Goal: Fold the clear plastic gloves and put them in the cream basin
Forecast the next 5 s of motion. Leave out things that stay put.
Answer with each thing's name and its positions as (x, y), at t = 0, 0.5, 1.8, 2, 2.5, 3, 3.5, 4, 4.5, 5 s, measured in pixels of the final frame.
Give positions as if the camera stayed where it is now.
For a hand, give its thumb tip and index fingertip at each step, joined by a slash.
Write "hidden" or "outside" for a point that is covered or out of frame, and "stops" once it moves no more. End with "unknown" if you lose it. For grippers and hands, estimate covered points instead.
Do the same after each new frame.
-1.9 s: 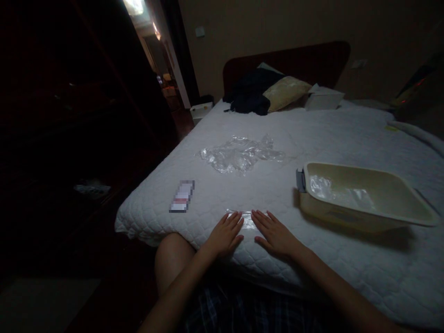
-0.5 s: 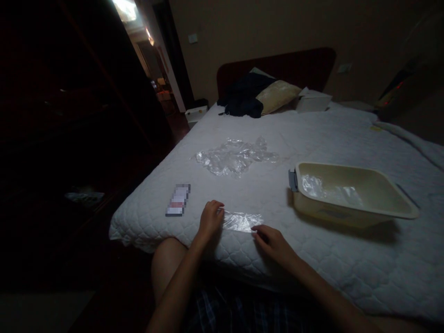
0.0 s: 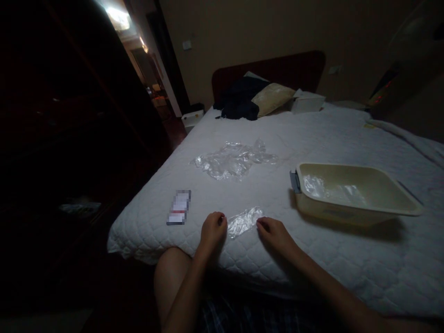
clear plastic glove: (244, 222) (245, 218) (242, 221) (242, 221) (242, 220) (241, 220) (241, 220) (239, 210) (236, 207) (235, 207)
left hand: (225, 219)/(226, 218) (241, 241)/(245, 243) (235, 222)/(238, 221) (235, 222)/(238, 222) (235, 223)/(238, 221) (235, 222)/(238, 222) (234, 223)/(237, 220) (234, 218)/(235, 222) (235, 213)/(233, 220) (234, 215)/(236, 216)
right hand: (259, 225)/(255, 227) (251, 207)/(247, 206) (254, 216)/(247, 212) (252, 216)/(244, 211) (255, 221)/(247, 218) (256, 221)/(247, 216) (252, 222)/(247, 219) (248, 214)/(251, 220) (246, 211)/(248, 210) (246, 212)/(244, 211)

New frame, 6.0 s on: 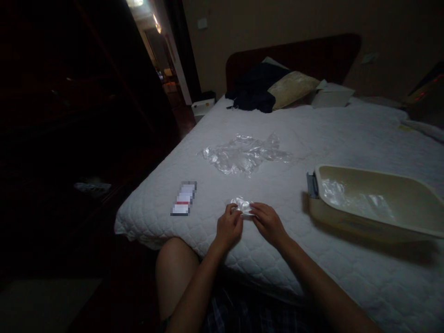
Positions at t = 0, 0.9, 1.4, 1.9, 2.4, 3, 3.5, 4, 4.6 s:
clear plastic glove: (241, 206) (304, 207) (436, 187) (374, 196) (371, 202) (364, 202) (365, 203) (369, 201) (379, 205)
left hand: (241, 216)/(244, 213) (230, 210)/(232, 209) (231, 211)/(232, 209) (232, 212)/(232, 210) (233, 212)/(233, 210) (234, 213)/(233, 212) stops
right hand: (254, 217)/(249, 212) (317, 206)/(313, 206) outside (390, 198)/(375, 189) (380, 192)/(373, 183) (357, 193)/(358, 190) (369, 211)/(360, 198) (379, 199)/(369, 193) (285, 177)/(278, 172)

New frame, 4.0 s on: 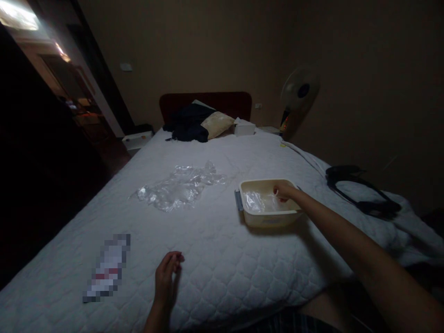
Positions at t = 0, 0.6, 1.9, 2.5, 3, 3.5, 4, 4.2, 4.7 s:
clear plastic glove: hidden hidden (188, 204) (194, 216) (202, 213) (194, 216) (202, 227) (204, 232) (198, 259)
left hand: (177, 256)/(180, 255) (180, 255)/(181, 257) (180, 253)/(184, 258) (191, 243)/(194, 240) (198, 215)/(198, 213) (172, 203)/(171, 199) (203, 235)/(195, 217) (204, 235)/(200, 228) (182, 230)/(188, 234)
right hand: (277, 197)/(273, 194) (217, 201)/(212, 198) (194, 215)/(193, 216) (208, 216)/(209, 214) (207, 217)/(207, 216) (208, 216)/(209, 215) (214, 218)/(212, 214) (215, 221)/(212, 217) (205, 227)/(203, 222)

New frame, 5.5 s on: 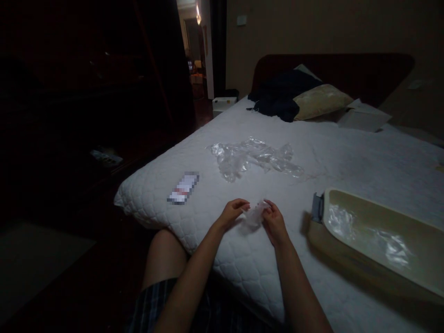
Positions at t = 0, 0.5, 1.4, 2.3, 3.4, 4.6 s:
clear plastic glove: (254, 216) (248, 209) (251, 210) (252, 205) (247, 210) (251, 211)
left hand: (250, 206)/(250, 205) (245, 202)/(242, 202) (246, 205)/(245, 204) (239, 197)/(241, 196) (243, 202)/(239, 201) (243, 201)/(237, 201)
right hand: (262, 210)/(266, 201) (269, 205)/(264, 201) (265, 206)/(265, 204) (268, 205)/(266, 200) (255, 211)/(256, 205) (272, 208)/(269, 205)

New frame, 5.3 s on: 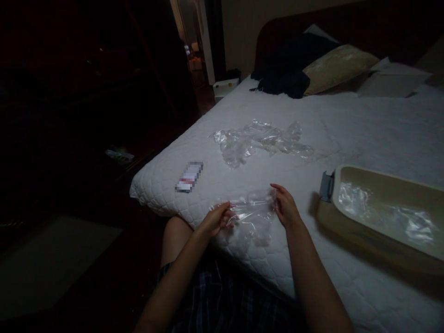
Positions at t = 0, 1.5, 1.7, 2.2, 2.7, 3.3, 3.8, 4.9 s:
clear plastic glove: (250, 216) (248, 210) (254, 209) (256, 207) (255, 206) (256, 203) (255, 210) (247, 220)
left hand: (230, 202)/(234, 207) (222, 194)/(224, 190) (223, 195)/(225, 191) (231, 201)/(238, 192) (221, 204)/(226, 201) (222, 204)/(228, 197) stops
right hand: (272, 191)/(272, 185) (275, 193)/(273, 191) (278, 184)/(277, 180) (275, 192)/(274, 188) (274, 192)/(275, 190) (243, 207)/(244, 202) (232, 229)/(232, 229) (238, 198)/(238, 199)

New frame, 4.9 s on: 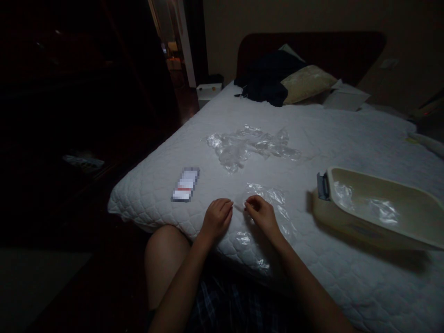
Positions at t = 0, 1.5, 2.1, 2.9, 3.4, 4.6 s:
clear plastic glove: (258, 225) (257, 225) (257, 225) (257, 224) (255, 221) (265, 212)
left hand: (231, 210)/(235, 203) (243, 199)/(245, 200) (241, 200)/(244, 196) (246, 206)/(248, 206) (245, 206)/(247, 204) (298, 241)/(298, 240)
right hand: (247, 203)/(246, 204) (254, 199)/(256, 201) (256, 196)/(255, 198) (258, 195)/(257, 197) (261, 194)/(259, 196) (298, 206)/(296, 205)

